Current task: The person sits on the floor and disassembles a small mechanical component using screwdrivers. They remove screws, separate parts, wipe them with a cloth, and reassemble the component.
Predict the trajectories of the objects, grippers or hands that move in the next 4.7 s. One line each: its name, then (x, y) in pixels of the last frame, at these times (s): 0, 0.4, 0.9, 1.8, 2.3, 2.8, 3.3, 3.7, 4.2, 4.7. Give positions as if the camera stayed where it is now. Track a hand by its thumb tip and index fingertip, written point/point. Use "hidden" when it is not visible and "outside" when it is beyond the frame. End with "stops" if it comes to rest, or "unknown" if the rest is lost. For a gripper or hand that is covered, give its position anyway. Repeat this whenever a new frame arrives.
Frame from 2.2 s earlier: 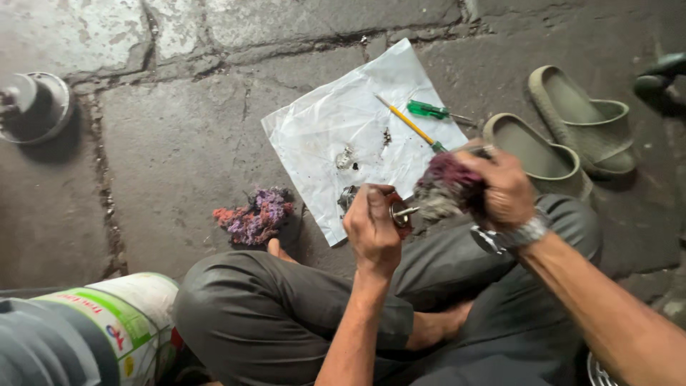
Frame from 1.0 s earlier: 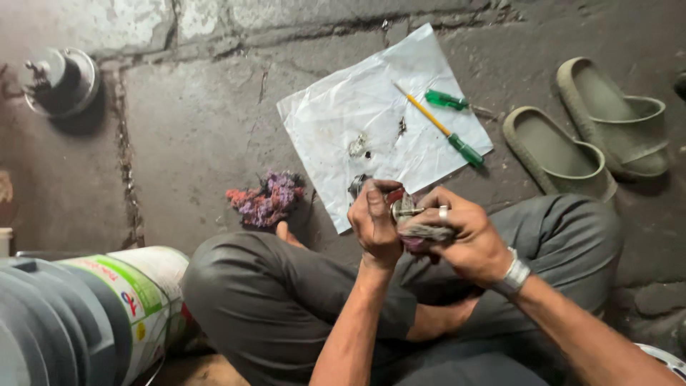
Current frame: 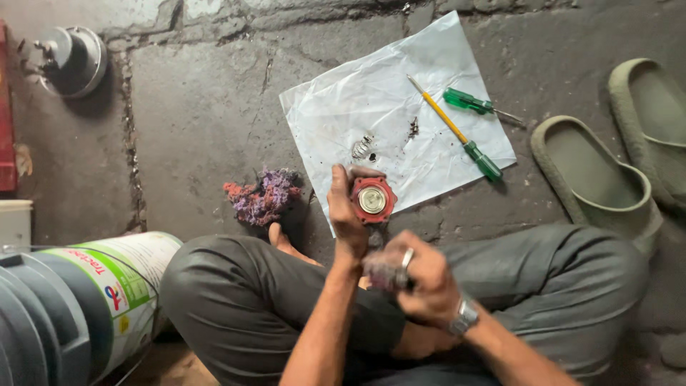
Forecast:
metal pump body with red diaphragm: (372, 199) (391, 202) (392, 204) (420, 199) (416, 206) (410, 215) (411, 222) (424, 230) (425, 232) (420, 225)
maroon and grey rag: (387, 270) (567, 200) (464, 196) (454, 233) (445, 234) (447, 240) (420, 241) (430, 189) (487, 204) (648, 311)
left hand: (335, 170)/(378, 178) (360, 163)/(407, 187) (368, 171)/(398, 175) (388, 176)/(432, 171) (403, 182)/(428, 179) (389, 180)/(413, 194) (395, 197)/(397, 211) (407, 198)/(409, 209) (415, 189)/(415, 211) (413, 186)/(407, 203)
right hand: (380, 271)/(369, 252) (621, 183)/(586, 186) (475, 184)/(487, 158) (427, 230)/(438, 208) (426, 219)/(430, 209) (443, 205)/(439, 206) (424, 250)/(406, 229) (418, 189)/(426, 176) (521, 186)/(503, 173) (684, 373)/(649, 325)

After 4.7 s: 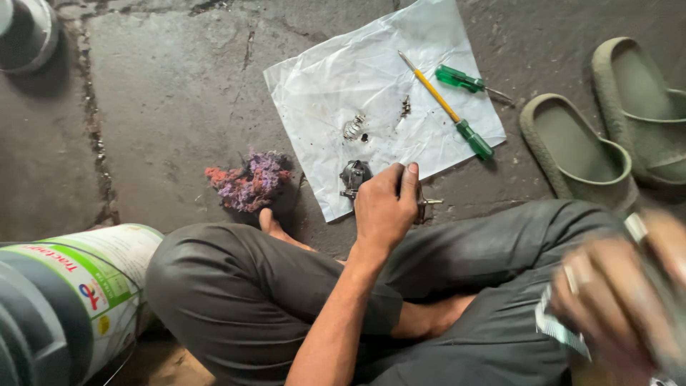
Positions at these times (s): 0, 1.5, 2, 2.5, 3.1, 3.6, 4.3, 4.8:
metal pump body with red diaphragm: (419, 204) (424, 193) (403, 194) (382, 148) (414, 134) (393, 121) (409, 123) (404, 125)
maroon and grey rag: (654, 273) (471, 223) (459, 215) (452, 135) (452, 135) (441, 133) (442, 93) (442, 93)
green-handled flat screwdriver: (472, 84) (472, 84) (472, 84) (472, 84) (472, 84) (472, 84) (561, 55) (504, 95)
left hand: (412, 164)/(405, 182) (404, 174)/(414, 148) (384, 168)/(404, 149) (355, 99)/(372, 109) (431, 149)/(414, 118) (413, 144)/(391, 107) (426, 143)/(403, 106) (419, 143)/(396, 104)
right hand: outside/(657, 287) (441, 222)/(455, 183) (428, 210)/(431, 175) (417, 150)/(420, 131) (442, 139)/(429, 132) (426, 156)/(432, 136) (523, 57)/(515, 59) (442, 114)/(442, 106)

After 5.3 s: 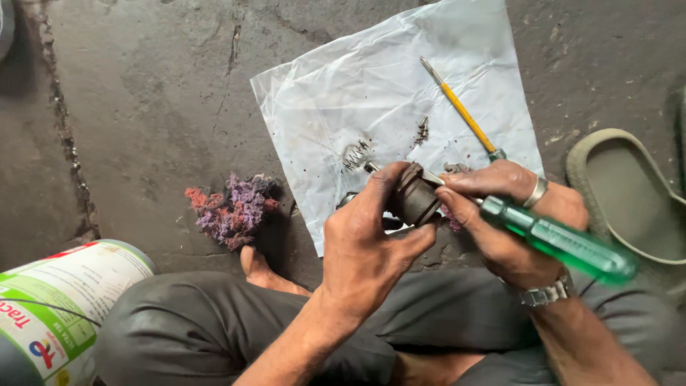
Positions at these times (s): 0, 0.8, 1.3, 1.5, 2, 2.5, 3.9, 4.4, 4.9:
metal pump body with red diaphragm: (413, 194) (411, 192) (413, 185) (413, 191) (412, 194) (410, 191) (412, 201) (415, 201) (384, 184)
green-handled flat screwdriver: (527, 224) (503, 247) (465, 282) (497, 254) (511, 244) (483, 283) (514, 261) (531, 229) (549, 214)
left hand: (432, 224)/(407, 164) (436, 212)/(407, 160) (435, 216)/(408, 158) (436, 216)/(407, 159) (437, 215)/(407, 162) (435, 215)/(405, 160) (435, 220)/(408, 169) (433, 212)/(413, 166) (400, 190)/(377, 157)
right hand: (447, 192)/(461, 178) (427, 200)/(440, 189) (417, 223)/(424, 215) (430, 207)/(444, 193) (446, 197)/(461, 190) (424, 213)/(438, 205) (436, 202)/(454, 196) (445, 196)/(460, 191) (452, 211)/(459, 202)

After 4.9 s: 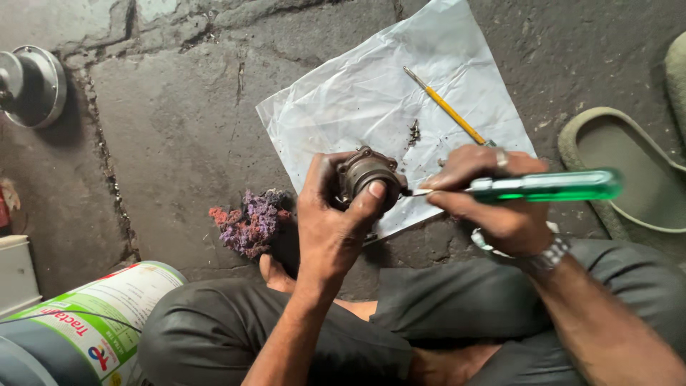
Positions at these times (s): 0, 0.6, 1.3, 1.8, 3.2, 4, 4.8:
metal pump body with red diaphragm: (370, 180) (383, 181) (385, 200) (386, 216) (391, 215) (389, 207) (286, 155)
green-handled flat screwdriver: (519, 189) (522, 198) (534, 203) (534, 212) (550, 214) (545, 229) (433, 165)
left hand: (382, 182)/(363, 158) (390, 190)/(371, 157) (361, 177)/(394, 181) (368, 176)/(406, 204) (372, 188)/(403, 187) (375, 190)/(393, 177) (253, 139)/(284, 140)
right hand: (433, 197)/(437, 187) (437, 203)/(444, 193) (439, 208)/(450, 197) (435, 221)/(444, 205) (447, 226)/(455, 210) (450, 233)/(452, 219) (403, 187)/(406, 182)

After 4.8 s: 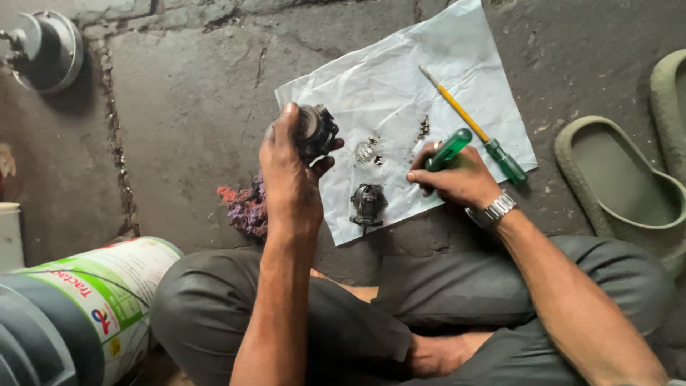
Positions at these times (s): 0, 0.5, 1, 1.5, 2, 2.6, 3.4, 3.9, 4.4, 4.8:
metal pump body with red diaphragm: (312, 131) (245, 133) (197, 149) (210, 160) (216, 162) (226, 161) (276, 160) (326, 160) (346, 157) (395, 173)
maroon and grey rag: (454, 177) (454, 177) (454, 177) (454, 177) (432, 164) (381, 139) (415, 197) (398, 208) (423, 210) (423, 210)
green-handled flat screwdriver: (443, 157) (483, 163) (505, 129) (491, 108) stops
left hand: (285, 110)/(310, 117) (197, 117)/(242, 115) (129, 140)/(191, 126) (152, 150)/(202, 138) (161, 149)/(207, 140) (175, 147)/(220, 140) (230, 147)/(278, 128) (299, 137)/(326, 140) (327, 141)/(342, 132) (374, 171)/(386, 159)
right hand: (411, 177)/(414, 173) (442, 160)/(450, 149) (464, 146)/(468, 143) (496, 121)/(506, 110) (430, 177)/(425, 158) (377, 144)/(368, 131) (407, 219)/(405, 195) (378, 212)/(377, 194) (378, 200)/(382, 168) (399, 197)/(407, 148)

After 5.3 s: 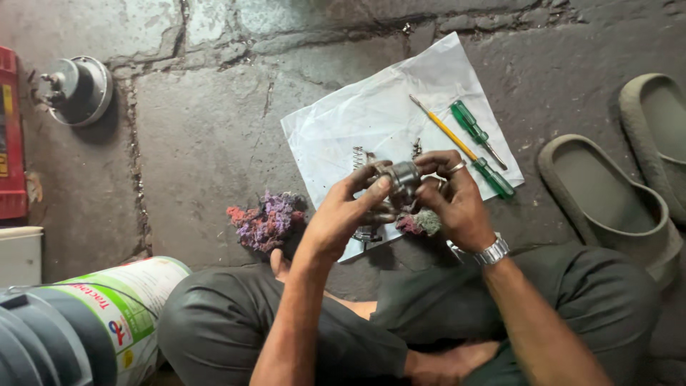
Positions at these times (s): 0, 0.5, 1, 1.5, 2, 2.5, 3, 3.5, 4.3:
metal pump body with red diaphragm: (400, 183) (406, 196) (410, 198) (415, 201) (384, 179) (402, 195) (409, 198) (404, 195) (374, 174)
green-handled flat screwdriver: (476, 131) (476, 131) (476, 131) (476, 131) (476, 131) (471, 126) (476, 115) (465, 120) (465, 120)
yellow-shaft screwdriver with green handle: (464, 149) (464, 149) (464, 149) (464, 149) (464, 149) (464, 149) (464, 149) (462, 151) (445, 152)
left hand: (387, 182)/(394, 172) (401, 195)/(408, 185) (403, 192)/(406, 175) (434, 238)/(420, 167) (416, 203)/(380, 148) (427, 231)/(410, 167) (434, 235)/(415, 161) (433, 231)/(398, 150) (406, 203)/(369, 133)
right hand: (417, 188)/(419, 161) (414, 185)/(409, 175) (422, 176)/(412, 183) (437, 172)/(403, 186) (474, 151)/(491, 135) (465, 137)/(484, 126) (472, 127)/(486, 116) (479, 177)/(492, 158) (446, 180)/(461, 180)

